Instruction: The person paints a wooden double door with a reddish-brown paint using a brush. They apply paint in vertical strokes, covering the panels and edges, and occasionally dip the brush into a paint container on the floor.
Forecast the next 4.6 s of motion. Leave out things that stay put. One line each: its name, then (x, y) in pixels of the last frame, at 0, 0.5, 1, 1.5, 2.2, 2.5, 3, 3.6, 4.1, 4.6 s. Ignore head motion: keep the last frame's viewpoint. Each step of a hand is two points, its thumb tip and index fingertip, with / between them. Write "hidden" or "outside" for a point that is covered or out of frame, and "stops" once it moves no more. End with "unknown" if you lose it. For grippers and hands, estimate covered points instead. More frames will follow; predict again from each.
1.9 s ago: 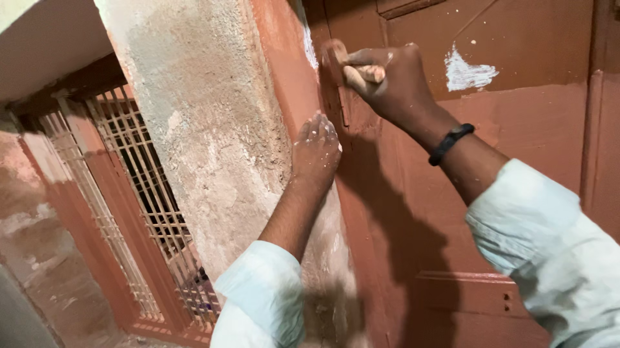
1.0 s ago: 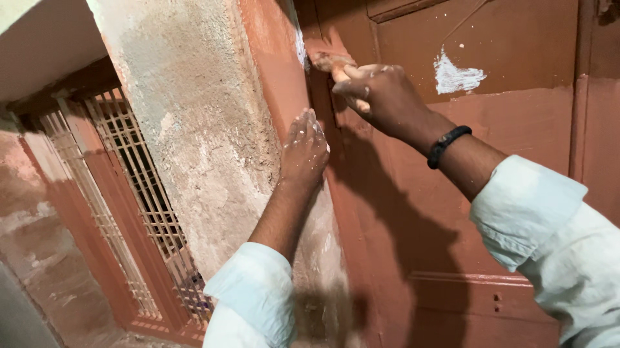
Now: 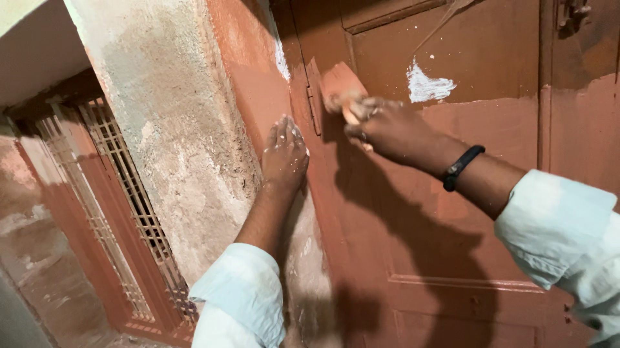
wooden-handled paintbrush: (349, 106) (342, 89) (349, 117) (355, 138) (375, 55) (399, 103) (398, 103) (393, 113) (362, 170) (384, 276)
left hand: (299, 146)/(293, 122) (306, 132)/(299, 106) (310, 127)/(305, 101) (315, 126)/(312, 99) (324, 133)/(322, 107) (326, 131)/(322, 106) (329, 128)/(325, 103) (325, 125)/(322, 100) (313, 150)/(311, 120) (326, 205)/(321, 178)
right hand: (356, 140)/(354, 138) (367, 131)/(351, 122) (366, 136)/(365, 137) (368, 163)/(370, 163) (384, 83)/(379, 80) (415, 81)/(412, 79) (410, 83)/(407, 82) (400, 100)/(395, 105) (367, 191)/(373, 193) (392, 292)/(380, 288)

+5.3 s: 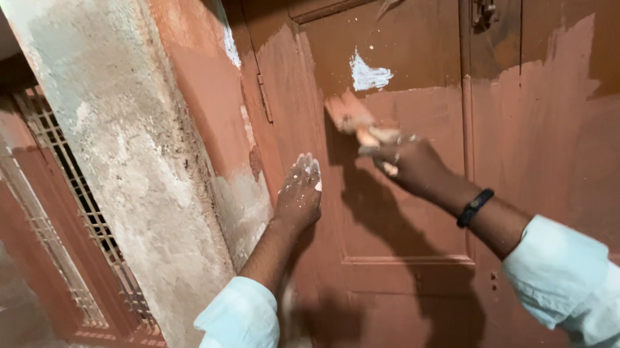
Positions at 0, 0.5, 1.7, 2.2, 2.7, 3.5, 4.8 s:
wooden-handled paintbrush: (361, 130) (374, 273) (471, 194) (491, 219) (478, 314) (481, 336) outside
left hand: (311, 190)/(312, 161) (320, 227)/(321, 196) (392, 228)/(397, 194) (426, 249)/(423, 208) (458, 328)/(447, 314) outside (405, 347)/(389, 314)
right hand: (371, 162)/(361, 153) (379, 278)/(368, 274) (489, 210)/(473, 209) (518, 266)/(505, 253) outside/(484, 347) outside outside

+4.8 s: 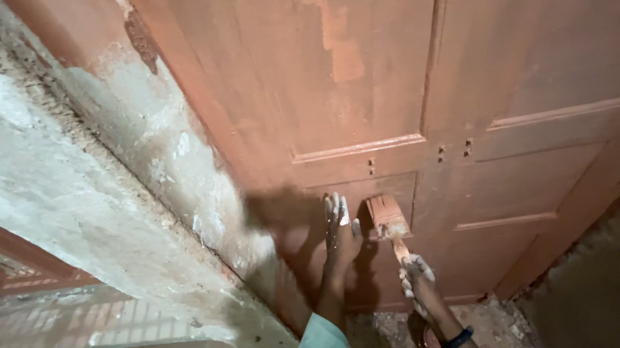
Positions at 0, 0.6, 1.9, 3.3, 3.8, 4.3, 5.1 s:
wooden-handled paintbrush: (394, 233) (365, 227) (330, 285) (351, 227) (377, 238) (411, 267) (413, 262)
left hand: (354, 220)/(339, 196) (320, 222)/(305, 203) (288, 241)/(291, 233) (306, 224)/(311, 224) (324, 217)/(328, 213) (349, 213)/(348, 206) (360, 215)/(357, 209)
right hand: (404, 256)/(401, 256) (375, 257)/(372, 251) (329, 289)/(327, 293) (358, 252)/(354, 248) (383, 251)/(380, 253) (410, 266)/(410, 275) (416, 262)/(409, 270)

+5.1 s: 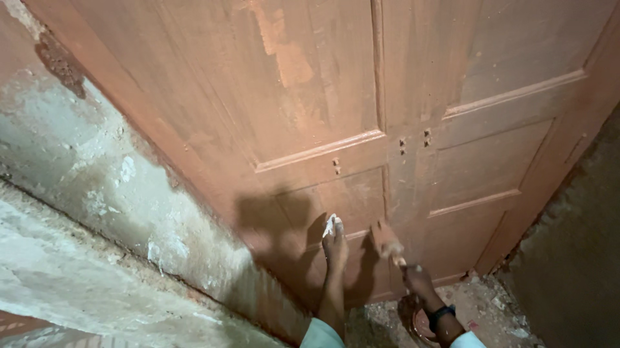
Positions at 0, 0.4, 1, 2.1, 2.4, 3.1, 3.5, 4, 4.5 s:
wooden-handled paintbrush: (393, 252) (391, 217) (314, 234) (316, 251) (391, 237) (345, 278) (413, 259) (355, 276) (424, 256)
left hand: (337, 213)/(334, 207) (324, 216)/(318, 211) (275, 226)/(269, 213) (283, 221)/(282, 211) (302, 219)/(302, 211) (303, 233)/(303, 224) (323, 243)/(320, 236) (335, 239)/(329, 228) (372, 236)/(364, 223)
right hand: (396, 252)/(390, 261) (397, 237)/(394, 233) (322, 257)/(320, 242) (324, 266)/(321, 252) (385, 252)/(391, 239) (346, 279)/(346, 270) (403, 270)/(404, 262) (357, 276)/(354, 271) (422, 261)/(418, 263)

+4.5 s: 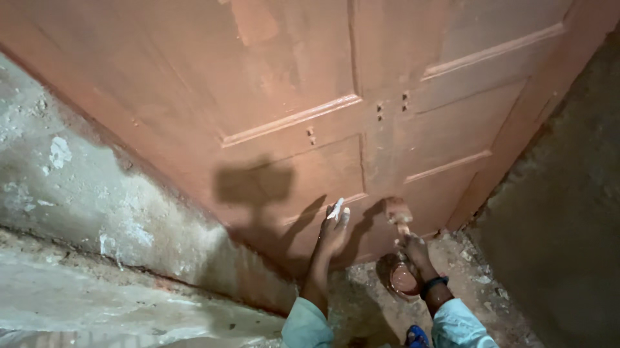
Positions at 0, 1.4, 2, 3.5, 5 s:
wooden-handled paintbrush: (400, 219) (421, 158) (416, 192) (411, 169) (496, 137)
left hand: (351, 204)/(343, 191) (377, 182)/(373, 176) (378, 180)/(373, 174) (380, 176)/(372, 168) (444, 158)/(419, 145)
right hand: (399, 224)/(395, 227) (437, 185)/(425, 184) (422, 197)/(424, 209) (423, 191)/(418, 197) (508, 165)/(497, 167)

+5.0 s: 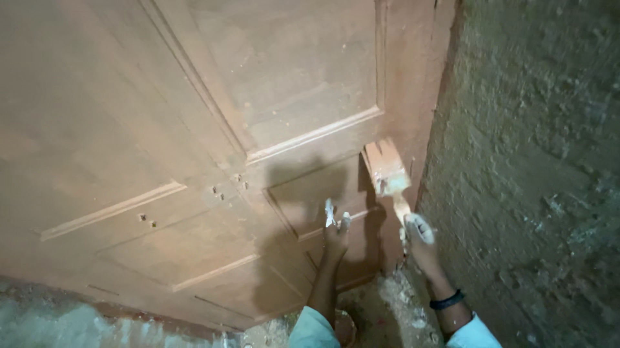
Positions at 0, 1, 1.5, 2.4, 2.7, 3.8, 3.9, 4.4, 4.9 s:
wooden-handled paintbrush: (394, 187) (398, 225) (418, 175) (430, 149) (410, 173) (346, 275) (364, 259) (366, 243) (336, 262)
left hand: (347, 209)/(328, 195) (356, 220)/(342, 205) (366, 203)/(354, 189) (378, 197)/(365, 182) (374, 198)/(363, 183) (319, 228)/(311, 217) (318, 231)/(308, 218) (312, 248)/(301, 237) (291, 261)/(280, 250)
right hand: (405, 215)/(398, 217) (398, 235)/(393, 234) (429, 200)/(421, 200) (444, 178)/(435, 176) (421, 194)/(413, 192) (344, 265)/(346, 273) (363, 255)/(363, 262) (366, 252)/(365, 253) (337, 265)/(338, 263)

